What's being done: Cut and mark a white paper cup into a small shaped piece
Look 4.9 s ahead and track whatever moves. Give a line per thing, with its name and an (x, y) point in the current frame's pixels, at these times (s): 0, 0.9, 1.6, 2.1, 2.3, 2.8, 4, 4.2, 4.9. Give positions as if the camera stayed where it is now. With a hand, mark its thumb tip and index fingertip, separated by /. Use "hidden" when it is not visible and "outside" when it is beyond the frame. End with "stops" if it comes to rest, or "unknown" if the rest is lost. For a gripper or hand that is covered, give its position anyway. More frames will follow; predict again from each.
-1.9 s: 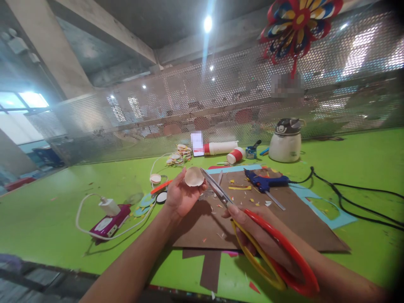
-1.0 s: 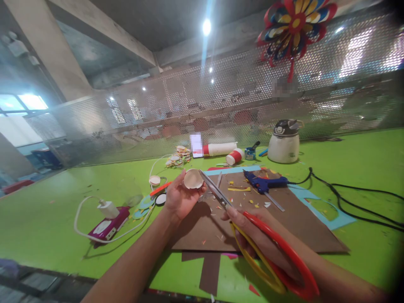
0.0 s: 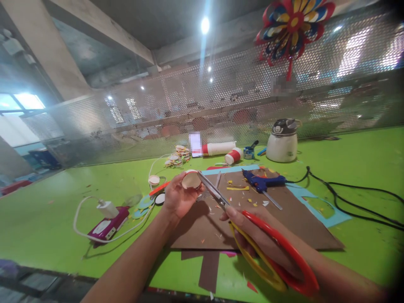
right hand: (227, 207)/(241, 238) (225, 208)/(244, 247) (226, 211)/(245, 248) (224, 210)/(246, 249) (223, 212)/(244, 245) (224, 217)/(243, 241) (232, 208)/(232, 241) (230, 207)/(225, 235) (232, 212)/(239, 247)

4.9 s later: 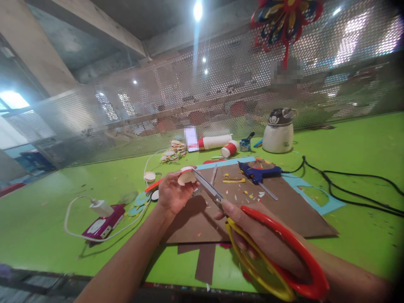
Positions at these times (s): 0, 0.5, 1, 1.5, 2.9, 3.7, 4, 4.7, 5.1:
white and red paper cup base: (187, 176) (186, 175) (182, 170) (185, 167) (186, 168) (186, 168) (180, 167) stops
scissors with red and yellow handles: (244, 223) (244, 224) (236, 221) (235, 223) (235, 225) (235, 228) (233, 233) stops
left hand: (181, 172)/(190, 169) (180, 170)/(190, 168) (176, 167)/(185, 164) (179, 169)/(187, 161) (183, 171)/(189, 162) (181, 173)/(189, 161) (175, 176)/(183, 158) (176, 178)/(184, 159) (178, 178)/(186, 161)
right hand: (226, 205)/(234, 240) (224, 202)/(227, 237) (218, 211)/(234, 243) (216, 223)/(223, 233) (218, 222)/(220, 229) (219, 228)/(221, 234) (219, 235)/(218, 225) (218, 233)/(216, 226) (221, 232)/(218, 230)

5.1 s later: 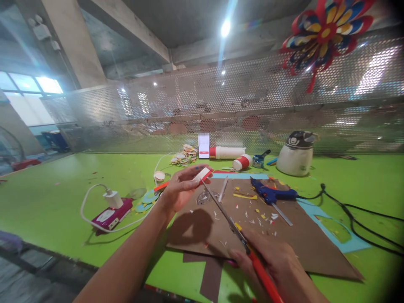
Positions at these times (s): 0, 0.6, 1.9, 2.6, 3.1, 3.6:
scissors with red and yellow handles: (249, 250) (250, 246) (255, 239) (257, 241) stops
left hand: (198, 184)/(206, 168) (199, 185)/(208, 172) (212, 188)/(209, 165) (213, 189)/(207, 166) stops
right hand: (235, 248)/(232, 245) (234, 244)/(237, 251) (241, 235)/(242, 227) (242, 235)/(242, 225) (241, 233)/(243, 230) (242, 234)/(242, 231)

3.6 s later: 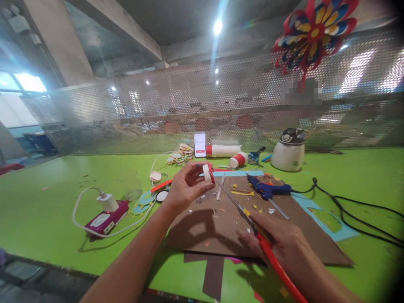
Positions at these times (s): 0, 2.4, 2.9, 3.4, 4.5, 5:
white and red paper cup base: (208, 174) (196, 178) (200, 181) (200, 183) stops
scissors with red and yellow handles: (259, 237) hidden hidden (264, 243) stops
left hand: (215, 188)/(208, 167) (191, 165)/(202, 176) (194, 169)/(204, 183) (194, 170)/(203, 185) (197, 174)/(206, 187) (199, 173)/(204, 185)

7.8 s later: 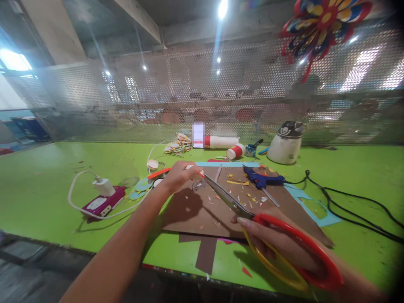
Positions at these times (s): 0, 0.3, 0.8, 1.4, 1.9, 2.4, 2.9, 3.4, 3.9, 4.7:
white and red paper cup base: (195, 172) (195, 171) (201, 168) (198, 169) (199, 174) (199, 174) (200, 174) (201, 171) (205, 164) (204, 160)
left hand: (203, 168)/(199, 179) (205, 170)/(202, 175) (203, 162)/(202, 174) (197, 161)/(201, 169) (199, 164)/(203, 174) (201, 162)/(202, 174) (201, 162)/(202, 175) (202, 162)/(206, 171) (201, 163)/(209, 161) (201, 161)/(207, 157)
right hand: (242, 220)/(263, 253) (241, 220)/(263, 251) (242, 224)/(243, 234) (249, 227)/(267, 263) (250, 224)/(279, 267) (247, 221)/(273, 264) (246, 225)/(260, 253) (246, 222)/(264, 254) (241, 224)/(232, 221) (240, 223)/(231, 218)

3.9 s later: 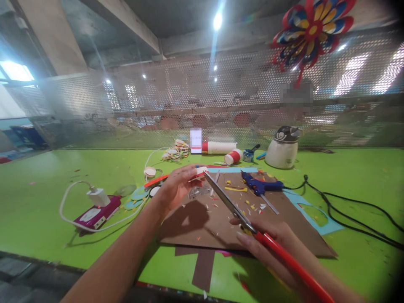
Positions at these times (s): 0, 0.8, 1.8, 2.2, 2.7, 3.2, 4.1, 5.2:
white and red paper cup base: (201, 172) (200, 168) (203, 171) (203, 172) (201, 173) (196, 173) (196, 181) (196, 184)
left hand: (196, 171)/(206, 169) (196, 169)/(203, 164) (201, 174)/(208, 168) (201, 175)/(207, 168) (198, 175)/(206, 169) (191, 167)/(199, 172) (192, 169)/(199, 179) (194, 172)/(199, 181)

